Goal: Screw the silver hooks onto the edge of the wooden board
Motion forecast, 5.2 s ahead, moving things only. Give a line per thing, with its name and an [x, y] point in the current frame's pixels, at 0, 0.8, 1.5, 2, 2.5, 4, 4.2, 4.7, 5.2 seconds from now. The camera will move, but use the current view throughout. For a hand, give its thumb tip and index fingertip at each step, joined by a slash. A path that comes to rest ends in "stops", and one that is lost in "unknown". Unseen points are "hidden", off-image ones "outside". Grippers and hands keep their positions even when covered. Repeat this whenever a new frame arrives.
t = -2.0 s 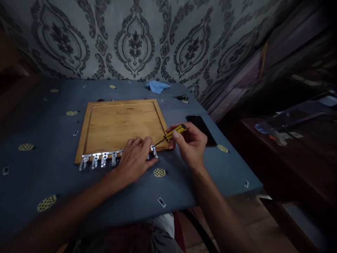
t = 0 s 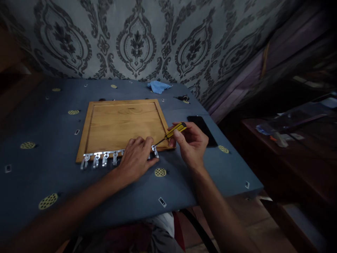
right hand: [173, 129]/[172, 125] [165, 135]/[170, 132] [169, 131]/[176, 131] [166, 132]/[170, 130] [166, 134]/[173, 133] [164, 136]/[166, 132] [163, 137]/[171, 135] [163, 135]/[167, 132] [164, 134]/[169, 133]

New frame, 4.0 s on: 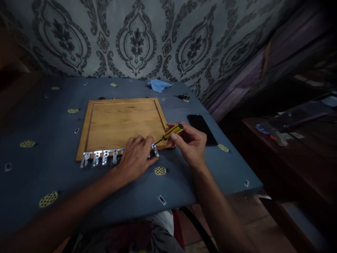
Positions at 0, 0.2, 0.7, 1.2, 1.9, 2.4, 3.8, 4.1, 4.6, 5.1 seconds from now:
yellow and black screwdriver: [170, 134] [170, 134] [169, 133] [169, 133] [168, 133] [177, 131] [169, 132] [168, 133] [168, 133] [173, 132]
right hand: [165, 134]/[167, 130] [164, 135]/[172, 133] [163, 134]/[167, 130] [164, 133]/[169, 131] [162, 133]/[166, 132] [173, 126]/[180, 132] [164, 132]/[168, 128] [161, 134]/[164, 131] [160, 134]/[164, 130] [166, 131]/[174, 134]

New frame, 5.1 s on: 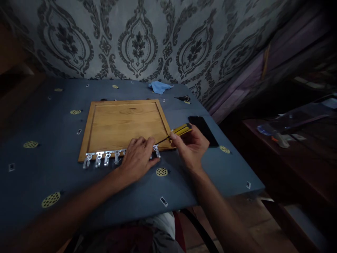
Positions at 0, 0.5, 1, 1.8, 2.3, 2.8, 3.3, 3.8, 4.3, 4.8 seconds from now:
right hand: [168, 132]/[175, 136] [166, 132]/[174, 137] [161, 136]/[170, 135] [166, 132]/[176, 136] [162, 134]/[174, 138] [160, 137]/[166, 135] [159, 138]/[169, 136] [159, 138]/[165, 134] [162, 134]/[169, 134] [159, 136]/[165, 136]

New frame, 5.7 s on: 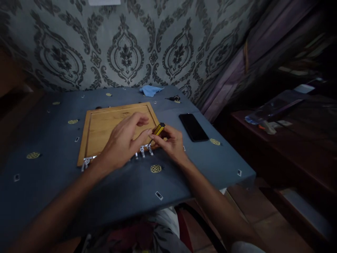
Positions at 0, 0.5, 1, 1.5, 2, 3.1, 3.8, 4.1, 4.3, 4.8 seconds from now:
yellow and black screwdriver: [157, 131] [157, 128] [154, 128] [152, 127] [152, 128] [139, 149] [137, 135] [149, 109] [158, 123] [156, 124]
left hand: [149, 129]/[149, 123] [159, 127]/[162, 127] [155, 127]/[157, 126] [154, 126]/[158, 124] [153, 126]/[159, 120] [144, 157]/[136, 150] [142, 144]/[138, 137] [158, 108]/[157, 113] [163, 121]/[161, 126] [160, 125]/[155, 129]
right hand: [148, 133]/[156, 138] [149, 140]/[151, 137] [147, 162]/[145, 145] [147, 158]/[146, 145] stops

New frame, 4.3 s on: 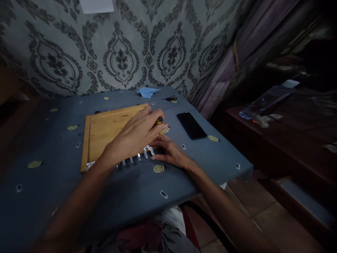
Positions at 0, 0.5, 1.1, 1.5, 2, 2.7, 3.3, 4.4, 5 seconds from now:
left hand: [164, 122]/[161, 127] [160, 125]/[156, 130] [161, 126]/[157, 130] [161, 127]/[156, 131] [159, 127]/[155, 130] [157, 127]/[155, 127] [154, 127]/[155, 126] [151, 127]/[156, 124] [154, 127]/[154, 123]

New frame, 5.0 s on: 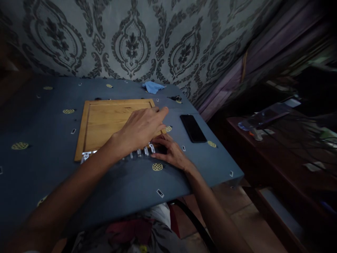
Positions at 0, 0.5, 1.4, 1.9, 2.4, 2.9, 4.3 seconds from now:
left hand: [161, 124]/[162, 120] [156, 126]/[163, 125] [160, 128]/[165, 124] [158, 126]/[160, 124] [157, 128]/[160, 127] [154, 130]/[159, 129] [153, 127]/[158, 127]

